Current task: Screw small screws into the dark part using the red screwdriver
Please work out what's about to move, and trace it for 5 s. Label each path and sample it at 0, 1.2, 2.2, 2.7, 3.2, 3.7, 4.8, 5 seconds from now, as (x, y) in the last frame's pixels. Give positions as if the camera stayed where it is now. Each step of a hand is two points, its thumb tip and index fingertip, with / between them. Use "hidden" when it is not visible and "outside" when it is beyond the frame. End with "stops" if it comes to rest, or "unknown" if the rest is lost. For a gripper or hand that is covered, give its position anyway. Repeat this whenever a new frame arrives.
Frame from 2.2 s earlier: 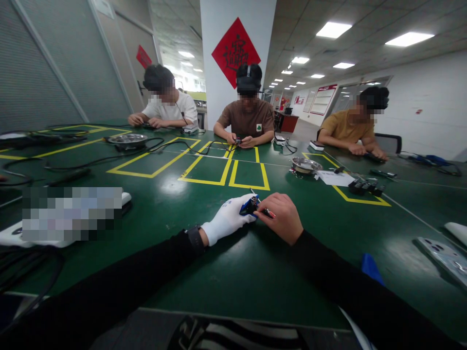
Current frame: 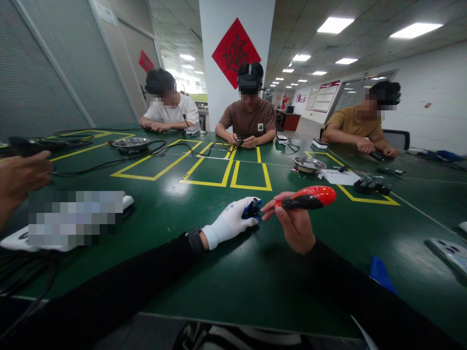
red and black screwdriver: (301, 201) (305, 197) (306, 192) (310, 199) stops
left hand: (258, 220)/(261, 201) (259, 216)/(259, 213) (259, 216)/(259, 211) (258, 216)/(258, 211) (259, 216)/(259, 212) stops
right hand: (278, 208)/(276, 202) (278, 203)/(281, 197) (280, 197)/(286, 194) (281, 198)/(287, 198) (288, 197)/(287, 205) (285, 200)/(283, 208) (287, 197)/(284, 203) (286, 196)/(284, 204)

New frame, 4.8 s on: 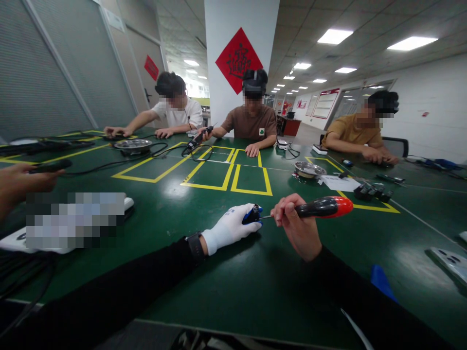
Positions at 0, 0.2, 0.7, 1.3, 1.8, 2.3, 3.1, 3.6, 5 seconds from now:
red and black screwdriver: (312, 209) (313, 208) (303, 200) (300, 204) (304, 207) (305, 204) (309, 207) (302, 198) (304, 196)
right hand: (288, 202)/(285, 209) (287, 202)/(285, 209) (277, 208)/(278, 205) (276, 214)/(274, 207) (278, 214)/(278, 207) (279, 211)/(279, 206) (281, 207)/(287, 209) (282, 205)/(279, 200) (286, 204)/(286, 188)

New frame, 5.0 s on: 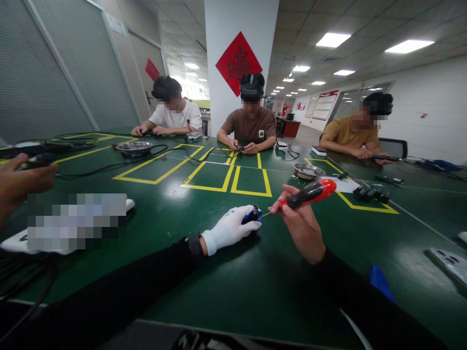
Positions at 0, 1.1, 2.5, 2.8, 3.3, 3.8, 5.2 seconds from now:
red and black screwdriver: (303, 197) (307, 208) (301, 197) (330, 200) (308, 197) (293, 203) (274, 205)
blue tweezers: (247, 217) (248, 217) (247, 217) (247, 218) (250, 204) (250, 206) (225, 197)
left hand: (261, 223)/(257, 223) (261, 224)/(257, 221) (260, 223)/(257, 220) (261, 223)/(260, 210) (259, 228)/(254, 191) (258, 225)/(255, 196) (232, 205)/(230, 191)
right hand: (285, 205)/(285, 189) (280, 208)/(281, 214) (279, 208)/(275, 201) (312, 199)/(301, 198) (300, 194)/(290, 198) (281, 201)/(283, 193) (277, 204)/(278, 202)

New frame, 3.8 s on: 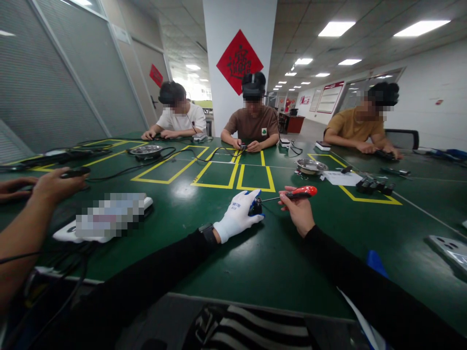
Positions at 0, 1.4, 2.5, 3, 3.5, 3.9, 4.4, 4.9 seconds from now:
red and black screwdriver: (293, 195) (275, 198) (278, 197) (281, 197) (279, 194) (268, 211) (265, 219) (265, 219)
blue tweezers: (255, 200) (232, 194) (234, 194) (238, 195) (232, 192) (233, 191) (247, 199) (253, 205)
left hand: (262, 217)/(259, 192) (239, 201)/(236, 188) (238, 199)/(238, 190) (246, 202)/(243, 196) (240, 193)/(238, 195) (238, 192)/(238, 191) (257, 201)/(255, 198) (261, 207)/(265, 209)
right hand: (283, 195)/(285, 188) (279, 198)/(281, 196) (282, 196)/(283, 196) (287, 196)/(288, 196) (281, 199)/(283, 189) (275, 219)/(262, 218) (275, 209)/(267, 207) (267, 213)/(268, 212)

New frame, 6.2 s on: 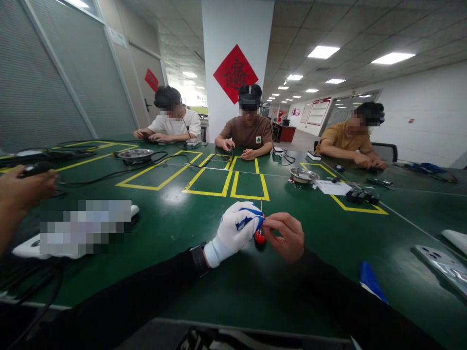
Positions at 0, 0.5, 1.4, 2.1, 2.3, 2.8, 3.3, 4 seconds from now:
red and black screwdriver: (260, 234) (260, 234) (260, 234) (260, 234) (260, 234) (260, 234) (274, 208) (295, 207)
blue tweezers: (251, 217) (253, 218) (247, 208) (245, 213) (245, 214) (245, 212) (246, 213) (246, 217)
left hand: (257, 223)/(263, 220) (258, 223)/(262, 218) (256, 226)/(253, 199) (253, 227)/(252, 202) (253, 228)/(253, 203) (255, 222)/(251, 202) (256, 227)/(253, 203) (256, 228)/(258, 207)
right hand: (265, 227)/(262, 226) (265, 229)/(260, 225) (261, 221)/(259, 220) (258, 223)/(256, 224) (258, 222)/(258, 223) (268, 224)/(257, 223) (275, 208)/(269, 203) (277, 211)/(274, 209)

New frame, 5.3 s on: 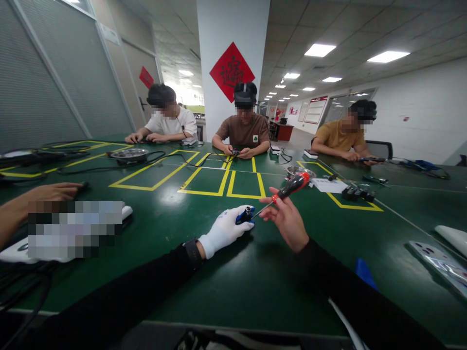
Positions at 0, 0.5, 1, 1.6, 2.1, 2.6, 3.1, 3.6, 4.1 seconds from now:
red and black screwdriver: (285, 192) (287, 211) (292, 210) (292, 204) (292, 203) (291, 204) (288, 206) (288, 202) (290, 200)
right hand: (278, 199)/(271, 191) (267, 213)/(269, 194) (271, 209)/(276, 207) (275, 206)/(279, 195) (274, 207)/(279, 199) (272, 206)/(281, 201) (266, 213)/(268, 206) (271, 210)/(271, 196) (276, 206)/(274, 191)

